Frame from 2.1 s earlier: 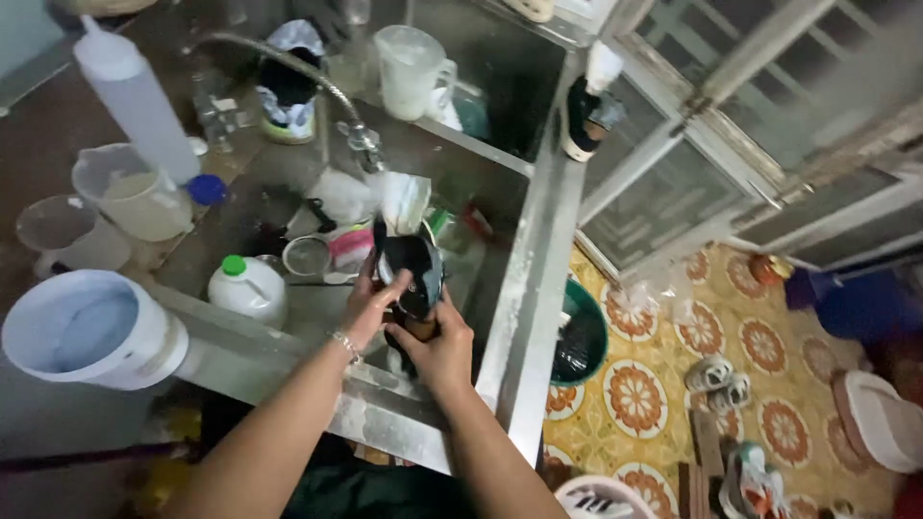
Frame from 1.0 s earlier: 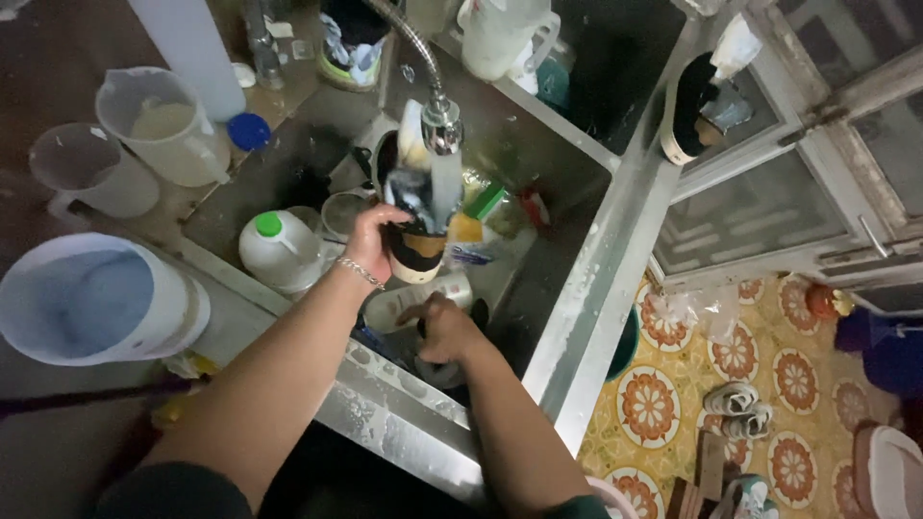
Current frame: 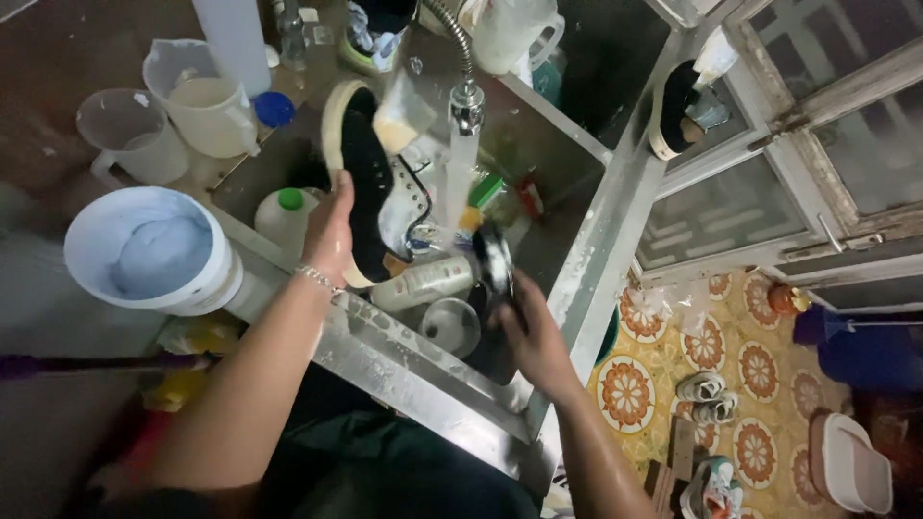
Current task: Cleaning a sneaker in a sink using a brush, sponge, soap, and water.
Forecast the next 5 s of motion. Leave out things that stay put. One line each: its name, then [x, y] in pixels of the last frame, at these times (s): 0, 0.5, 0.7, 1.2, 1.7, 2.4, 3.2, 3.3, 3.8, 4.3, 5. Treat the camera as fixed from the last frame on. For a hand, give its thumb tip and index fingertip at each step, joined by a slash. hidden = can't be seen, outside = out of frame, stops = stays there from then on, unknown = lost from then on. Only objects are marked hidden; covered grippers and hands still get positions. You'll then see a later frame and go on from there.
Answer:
black sneaker with cream sole: [374, 185] [398, 192] [404, 197] [413, 202] [417, 202] [433, 216] [428, 208] [425, 208] [432, 210] [427, 198] [435, 211]
black long-handled scrub brush: [495, 271] [433, 237] [450, 220] [444, 250] [447, 252] [447, 271] [455, 236] [455, 236] [447, 259] [434, 277] [433, 290]
left hand: [354, 167]/[356, 190] [389, 169]/[368, 189] [389, 172]/[372, 198] [411, 166]/[391, 185] [414, 162]/[402, 180] [436, 200]/[414, 205] [425, 179]/[408, 193] [428, 180]/[411, 193] [438, 191]/[425, 197] [421, 179]/[411, 196] [432, 187]/[420, 191]
right hand: [504, 310]/[511, 274] [444, 250]/[443, 241] [477, 235]/[473, 223] [459, 264]/[460, 257] [471, 275]/[473, 269] [460, 271]/[455, 287] [477, 266]/[473, 256] [473, 260]/[473, 257] [461, 260]/[461, 278] [445, 280]/[442, 278] [447, 292]/[440, 295]

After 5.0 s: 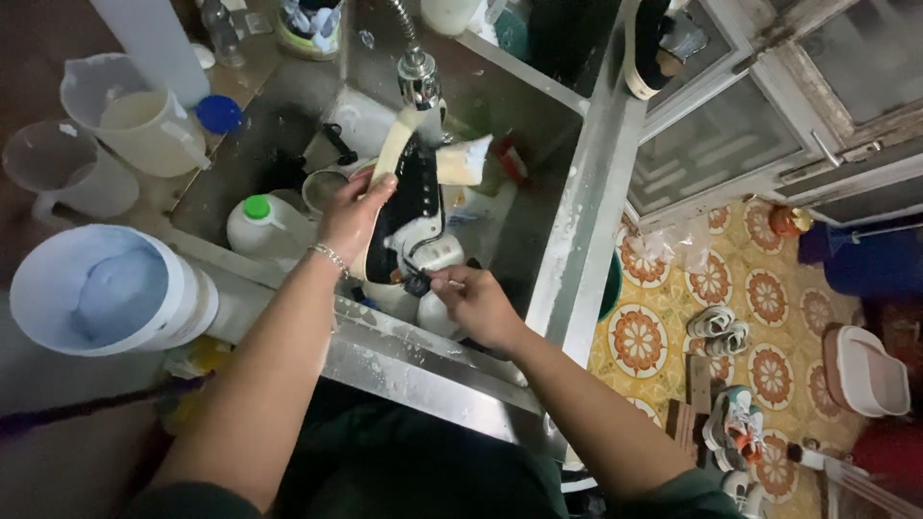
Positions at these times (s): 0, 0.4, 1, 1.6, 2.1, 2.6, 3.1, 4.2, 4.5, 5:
black sneaker with cream sole: [408, 199] [413, 198] [404, 201] [417, 201] [418, 182] [440, 174] [443, 174] [443, 173] [448, 171] [461, 180]
black long-handled scrub brush: [420, 281] [443, 208] [435, 229] [423, 280] [519, 211] [489, 169] [514, 147] [501, 144] [507, 143] [528, 131]
left hand: [399, 176]/[390, 180] [403, 188]/[398, 198] [400, 177]/[398, 193] [408, 183]/[395, 192] [406, 166]/[400, 178] [394, 153]/[396, 169] [364, 176]/[366, 186] [455, 167]/[430, 139] [441, 195]/[416, 158] [434, 146]/[419, 133]
right hand: [433, 281]/[428, 285] [459, 212]/[455, 233] [459, 270]/[458, 243] [436, 281]/[429, 286] [508, 220]/[504, 251] [459, 179]/[463, 199] [455, 150]/[482, 170] [445, 166]/[483, 176] [476, 138]/[475, 160] [447, 189]/[486, 177]

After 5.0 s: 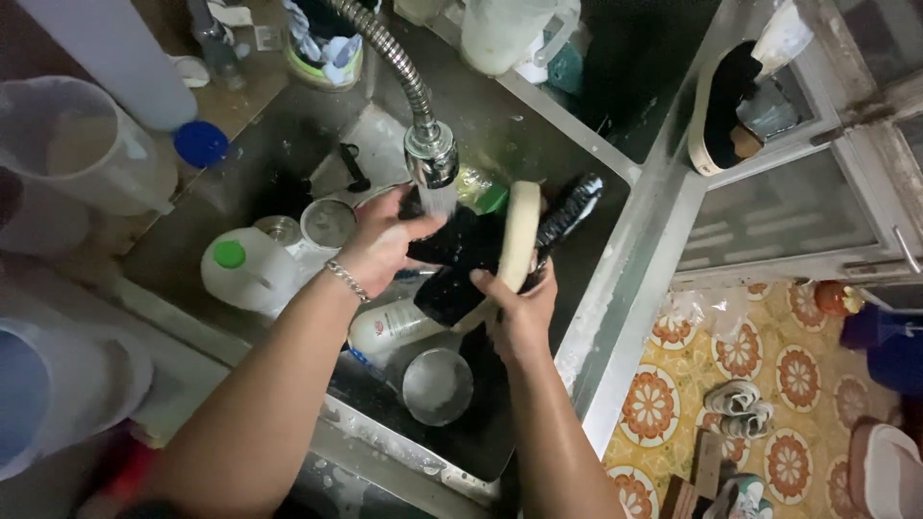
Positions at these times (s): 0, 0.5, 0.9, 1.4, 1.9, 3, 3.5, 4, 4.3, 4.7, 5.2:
black sneaker with cream sole: [476, 257] [475, 253] [424, 303] [425, 297] [425, 300] [437, 274] [486, 237] [538, 205] [541, 209] [486, 259] [391, 424]
black long-handled scrub brush: [565, 216] [568, 201] [531, 211] [489, 224] [488, 224] [510, 211] [582, 212] [668, 218] [668, 241] [592, 241] [460, 322]
metal faucet handle: [222, 36] [222, 36] [222, 36] [222, 36] [222, 36] [222, 36] [222, 36] [222, 36] [247, 3] [226, 58] [226, 58]
left hand: [450, 213]/[438, 190] [456, 205]/[430, 188] [457, 214]/[414, 212] [456, 201]/[432, 199] [440, 187]/[451, 168] [449, 200]/[447, 158] [439, 226]/[427, 230] [311, 143]/[311, 99] [281, 61]/[274, 22] [349, 206]/[346, 210] [409, 362]/[382, 328]
right hand: [457, 270]/[507, 259] [492, 231]/[514, 226] [463, 229]/[443, 256] [455, 217]/[462, 240] [454, 289]/[466, 267] [471, 264]/[479, 245] [517, 234]/[545, 234] [547, 234]/[596, 235] [549, 238]/[620, 261] [542, 237]/[558, 249] [404, 362]/[426, 334]

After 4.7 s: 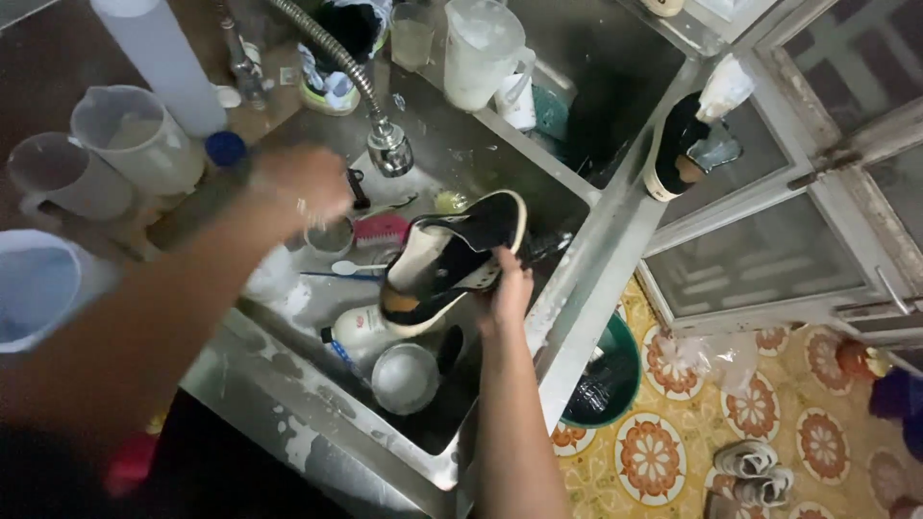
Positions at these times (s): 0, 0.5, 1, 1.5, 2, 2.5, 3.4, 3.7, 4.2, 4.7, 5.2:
black sneaker with cream sole: [450, 262] [340, 384] [333, 407] [339, 402] [334, 418] [343, 418] [352, 406] [360, 402] [349, 406] [306, 405] [278, 392]
black long-handled scrub brush: [544, 251] [418, 301] [446, 326] [381, 318] [350, 333] [377, 328] [387, 326] [388, 330] [403, 315] [477, 294] [474, 316]
left hand: [329, 203]/[329, 209] [354, 320]/[339, 296] [353, 299]/[350, 294] [360, 317]/[371, 312] [347, 323]/[359, 321] [356, 338]/[378, 321] [345, 342]/[355, 344] [345, 350]/[357, 337] [344, 348]/[355, 341] [271, 333]/[279, 316] [220, 325]/[233, 325]
right hand: [493, 240]/[520, 261] [354, 326]/[389, 322] [435, 384]/[484, 333] [385, 356]/[386, 352] [353, 368]/[355, 356] [385, 358]/[383, 348] [394, 355]/[396, 338] [397, 355]/[398, 337] [414, 338]/[415, 329] [472, 318]/[489, 289] [385, 249]/[384, 233]

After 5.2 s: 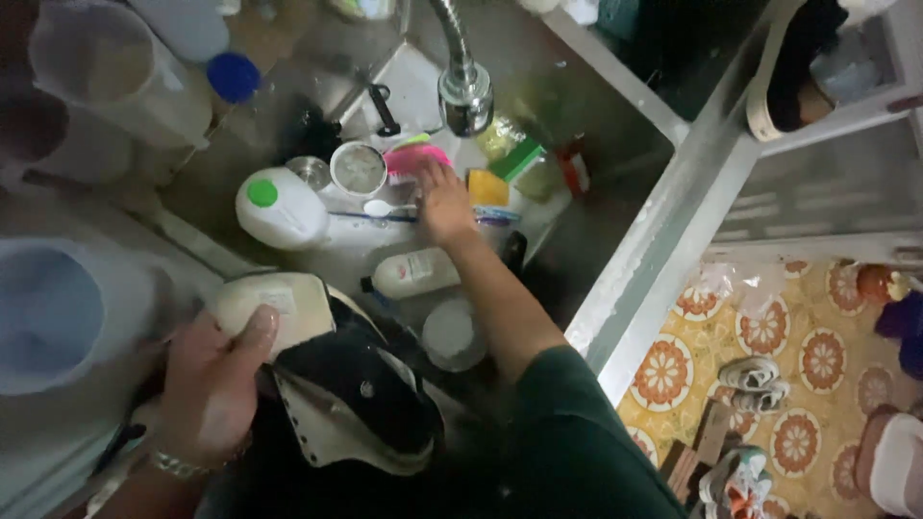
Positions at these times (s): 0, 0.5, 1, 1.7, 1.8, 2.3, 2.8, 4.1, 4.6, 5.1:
black sneaker with cream sole: [339, 375] [346, 358] [359, 363] [424, 391] [438, 396] [459, 424] [465, 409] [450, 406] [433, 390] [425, 370]
pink scrub brush: [415, 160] [436, 176] [445, 216] [479, 364] [472, 362] [472, 395] [478, 440] [511, 361] [509, 397] [571, 387]
left hand: [269, 309]/[279, 301] [294, 288]/[293, 277] [310, 288]/[305, 270] [440, 283]/[436, 290] [458, 295]/[446, 305] [460, 337]/[460, 351] [443, 339]/[438, 343] [392, 329]/[388, 317] [362, 354]/[416, 279] [421, 344]/[382, 318]
right hand: [421, 184]/[417, 164] [449, 193]/[454, 180] [441, 344]/[437, 319] [484, 324]/[508, 292] [470, 307]/[493, 284] [460, 328]/[476, 322] [457, 338]/[470, 339] [522, 325]/[526, 317] [489, 401]/[501, 329] [565, 358]/[593, 313]

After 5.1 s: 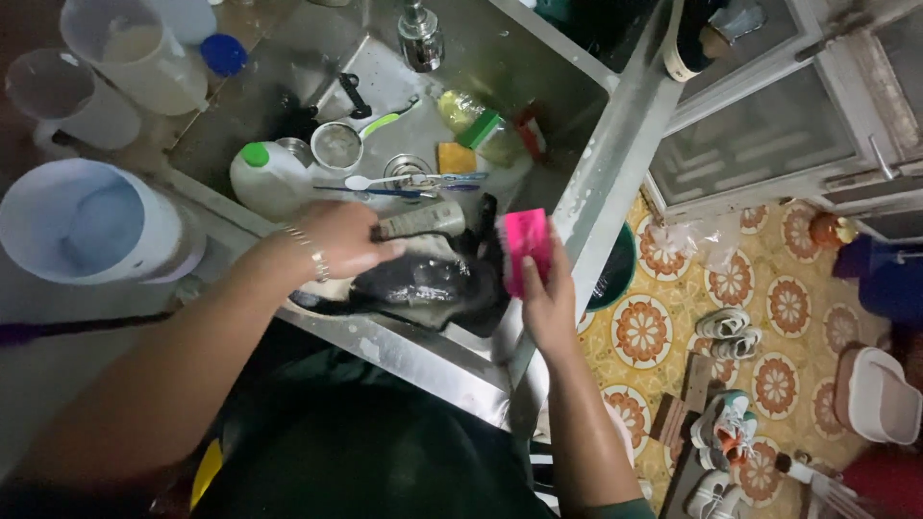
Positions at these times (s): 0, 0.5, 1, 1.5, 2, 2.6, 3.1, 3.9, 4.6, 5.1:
black sneaker with cream sole: [411, 283] [371, 172] [388, 244] [420, 269] [415, 282] [411, 280] [415, 279] [423, 276] [412, 278] [421, 278]
pink scrub brush: [525, 249] [499, 246] [476, 244] [429, 292] [444, 276] [443, 278] [412, 314] [397, 324] [429, 290] [385, 320]
left hand: [404, 252]/[370, 248] [393, 165]/[421, 138] [364, 243]/[360, 202] [417, 285]/[410, 240] [401, 281]/[401, 244] [403, 279]/[395, 241] [406, 283]/[403, 254] [406, 280]/[404, 246] [407, 283]/[402, 246] [400, 270]/[391, 242]
right hand: [528, 257]/[548, 220] [422, 292]/[425, 290] [471, 251]/[478, 232] [413, 298]/[431, 287] [444, 274]/[454, 272] [438, 275]/[450, 277] [413, 316]/[418, 307] [405, 318]/[417, 316] [431, 296]/[438, 289] [379, 317]/[391, 311]

